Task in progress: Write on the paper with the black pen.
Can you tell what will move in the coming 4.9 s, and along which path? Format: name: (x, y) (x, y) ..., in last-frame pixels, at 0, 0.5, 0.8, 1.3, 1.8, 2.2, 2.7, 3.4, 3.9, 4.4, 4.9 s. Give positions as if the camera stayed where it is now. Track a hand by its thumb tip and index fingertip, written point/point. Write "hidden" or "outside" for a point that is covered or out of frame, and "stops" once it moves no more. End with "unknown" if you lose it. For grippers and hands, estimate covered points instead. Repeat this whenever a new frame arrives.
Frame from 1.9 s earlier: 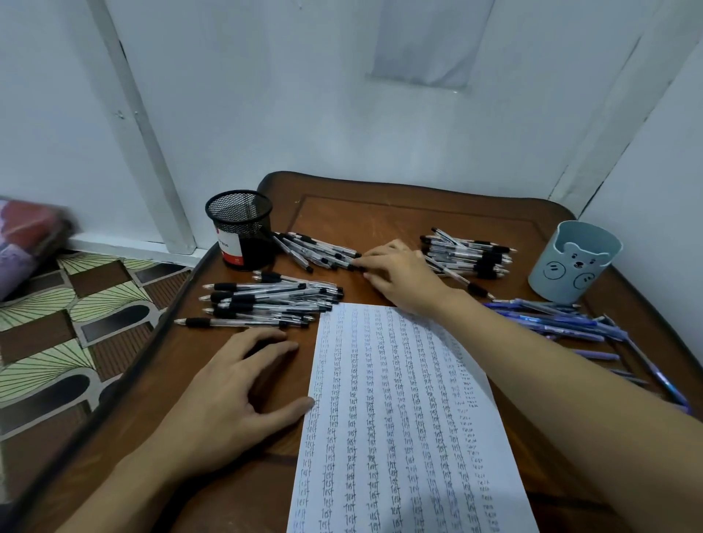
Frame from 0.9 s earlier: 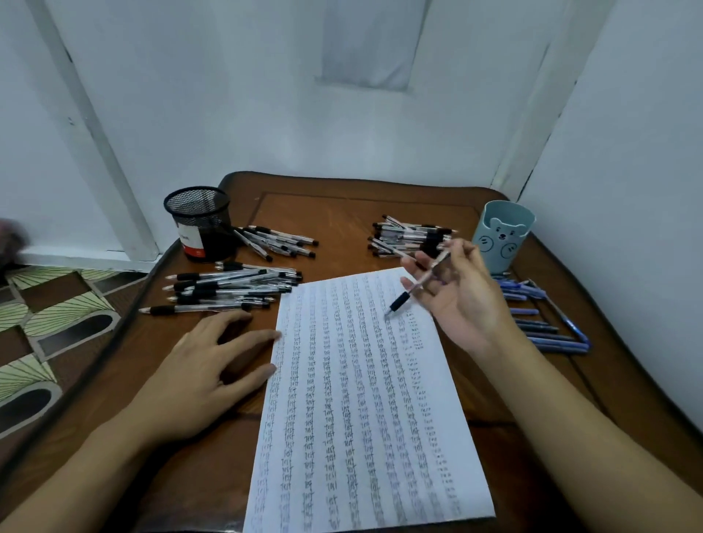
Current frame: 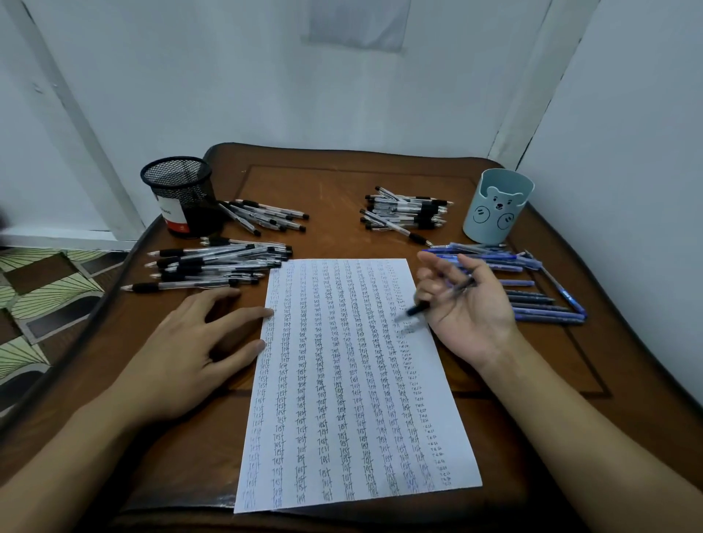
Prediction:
clear pen with black grip: (438, 300) (448, 293) (461, 298) (458, 301) (457, 303) (457, 302) (456, 301) (458, 296) (438, 278) (389, 209) (383, 192)
right hand: (450, 252)/(416, 256) (412, 307)/(428, 302) (410, 324)/(414, 324) (411, 334)/(419, 332) (410, 336)/(420, 332) (412, 333)/(426, 331) (410, 332)/(427, 328) (410, 325)/(431, 325) (443, 239)/(423, 264) (388, 215)/(390, 212) (396, 228)/(389, 205)

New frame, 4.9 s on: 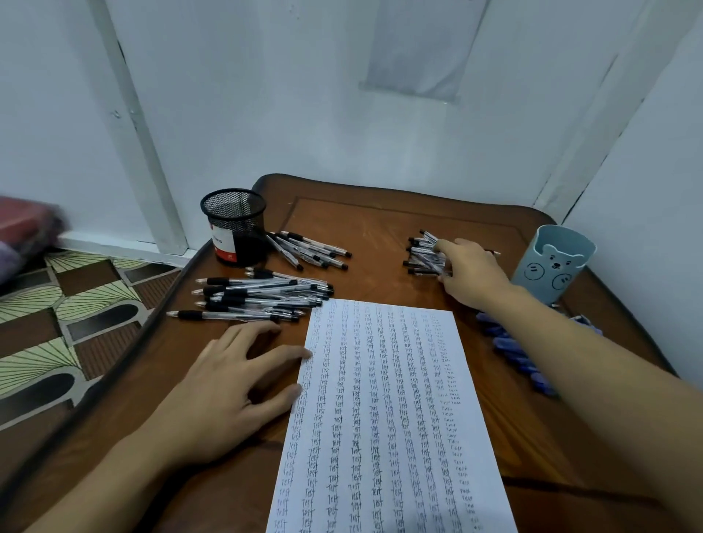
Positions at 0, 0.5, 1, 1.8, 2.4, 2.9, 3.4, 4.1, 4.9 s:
clear pen with black grip: hidden (319, 253) (320, 252) (394, 267) (474, 318) (537, 379) (516, 375) (533, 382) (533, 384)
left hand: (298, 388)/(312, 348) (298, 387)/(293, 324) (297, 386)/(291, 324) (298, 386)/(294, 327) (299, 386)/(309, 332) (299, 388)/(313, 346) stops
right hand: (440, 275)/(435, 251) (407, 278)/(397, 239) (340, 267)/(337, 258) (429, 267)/(426, 269) (497, 276)/(486, 280) (525, 290)/(488, 300) (460, 367)/(474, 365) (461, 402)/(474, 395) (461, 404)/(483, 398)

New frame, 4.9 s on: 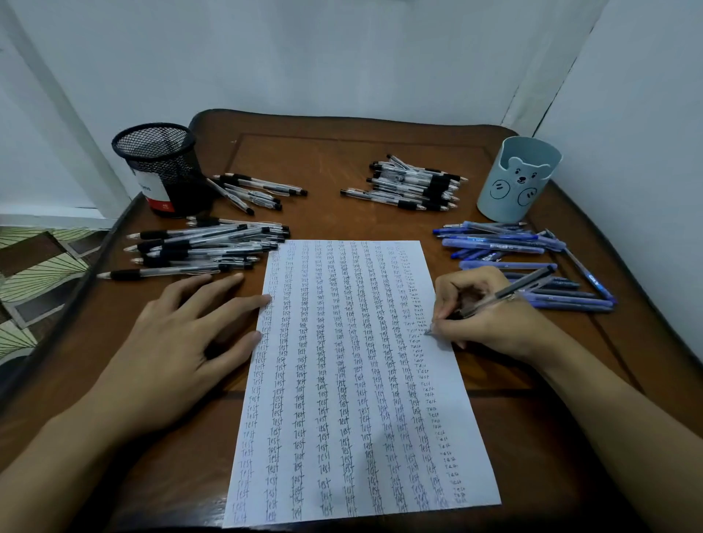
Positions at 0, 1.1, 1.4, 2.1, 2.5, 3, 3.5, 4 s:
clear pen with black grip: (493, 298) (495, 295) (501, 289) (468, 176) (408, 160) hidden hidden hidden
clear pen with black grip: (267, 185) (267, 185) (267, 185) (267, 185) (267, 185) (267, 185) (271, 183) (386, 166)
left hand: (255, 334)/(269, 293) (255, 335)/(270, 295) (255, 336)/(270, 294) (254, 336)/(271, 292) (256, 335)/(267, 289) (255, 334)/(247, 278) (249, 334)/(243, 271) (251, 334)/(255, 288)
right hand: (428, 330)/(448, 322) (430, 329)/(456, 321) (432, 312)/(462, 313) (461, 183)/(455, 188) (421, 163)/(407, 150) (335, 179)/(326, 174) (311, 186)/(300, 179) (423, 150)/(427, 131)

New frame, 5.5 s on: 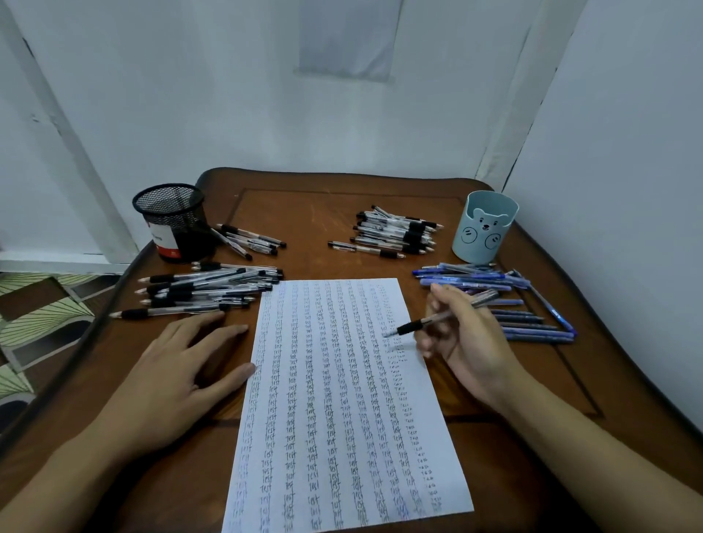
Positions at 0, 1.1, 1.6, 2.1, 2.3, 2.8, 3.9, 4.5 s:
clear pen with black grip: (442, 315) (449, 327) (449, 327) (450, 328) (449, 327) (450, 329) (432, 250) (363, 234)
left hand: (246, 369)/(252, 327) (252, 365)/(264, 339) (258, 366)/(275, 329) (256, 378)/(272, 330) (256, 378)/(272, 331) (255, 378)/(271, 330) (256, 379)/(266, 324) (256, 378)/(264, 319)
right hand: (430, 288)/(429, 310) (405, 363)/(419, 356) (405, 362)/(419, 355) (406, 361)/(422, 353) (407, 361)/(423, 354) (408, 359)/(425, 351) (429, 251)/(422, 270) (379, 244)/(368, 235)

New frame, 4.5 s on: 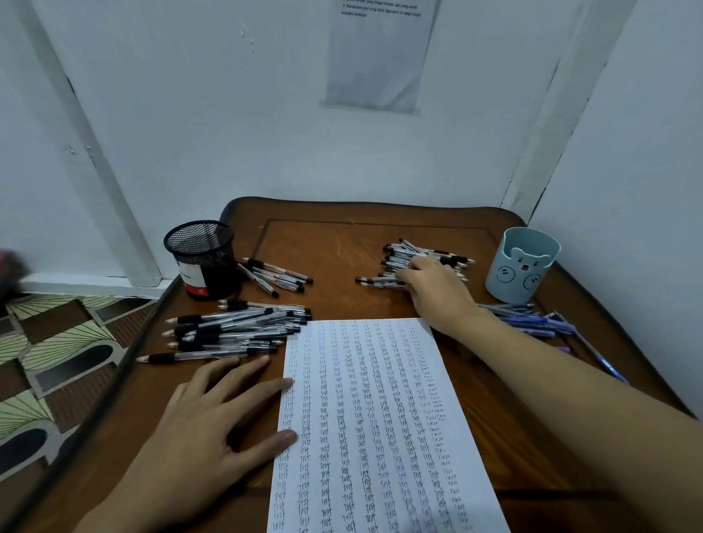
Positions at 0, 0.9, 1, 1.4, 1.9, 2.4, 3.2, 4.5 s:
clear pen with black grip: (279, 270) (279, 270) (279, 270) (275, 270) (332, 279) (405, 297) (480, 382) (500, 404)
left hand: (291, 443)/(296, 370) (279, 424)/(287, 375) (278, 419)/(277, 377) (275, 419)/(267, 354) (273, 420)/(261, 351) (276, 421)/(283, 368) (280, 429)/(281, 394) (280, 425)/(292, 383)
right hand: (409, 282)/(397, 271) (404, 281)/(402, 286) (376, 275)/(374, 278) (329, 287)/(295, 273) (357, 292)/(358, 291) (446, 273)/(437, 266) (484, 314)/(451, 329) (435, 422)/(450, 420)

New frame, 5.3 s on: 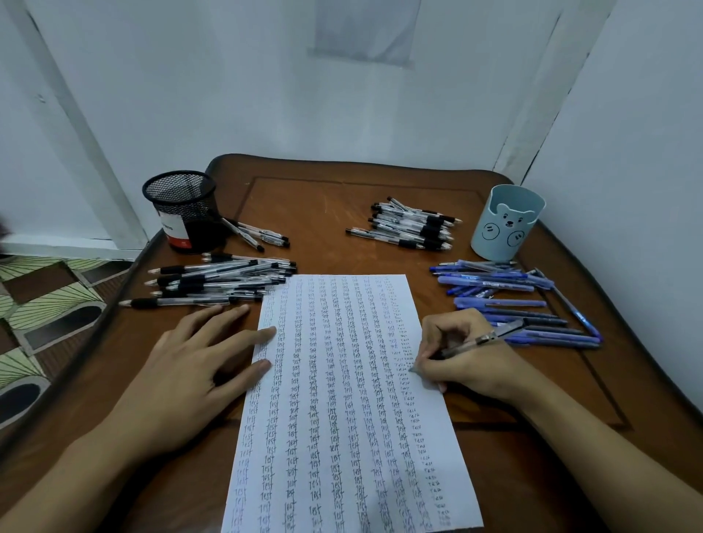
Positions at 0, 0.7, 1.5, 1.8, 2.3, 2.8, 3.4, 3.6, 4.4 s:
clear pen with black grip: (470, 345) (474, 343) (474, 343) (480, 315) (467, 255) (380, 212) hidden hidden hidden
clear pen with black grip: (247, 259) (247, 259) (247, 259) (247, 259) (247, 259) (247, 259) (247, 259) (247, 259) (268, 256)
left hand: (262, 365)/(276, 331) (261, 363)/(275, 329) (260, 364)/(276, 330) (260, 364)/(274, 328) (260, 363)/(272, 324) (261, 362)/(271, 322) (261, 361)/(271, 323) (263, 361)/(259, 322) (256, 360)/(249, 305)
right hand: (416, 367)/(433, 362) (415, 365)/(434, 362) (415, 364)/(436, 361) (445, 282)/(451, 330) (453, 249)/(447, 261) (381, 230)/(384, 204) (399, 243)/(390, 214) (359, 230)/(352, 221) (303, 264)/(298, 254)

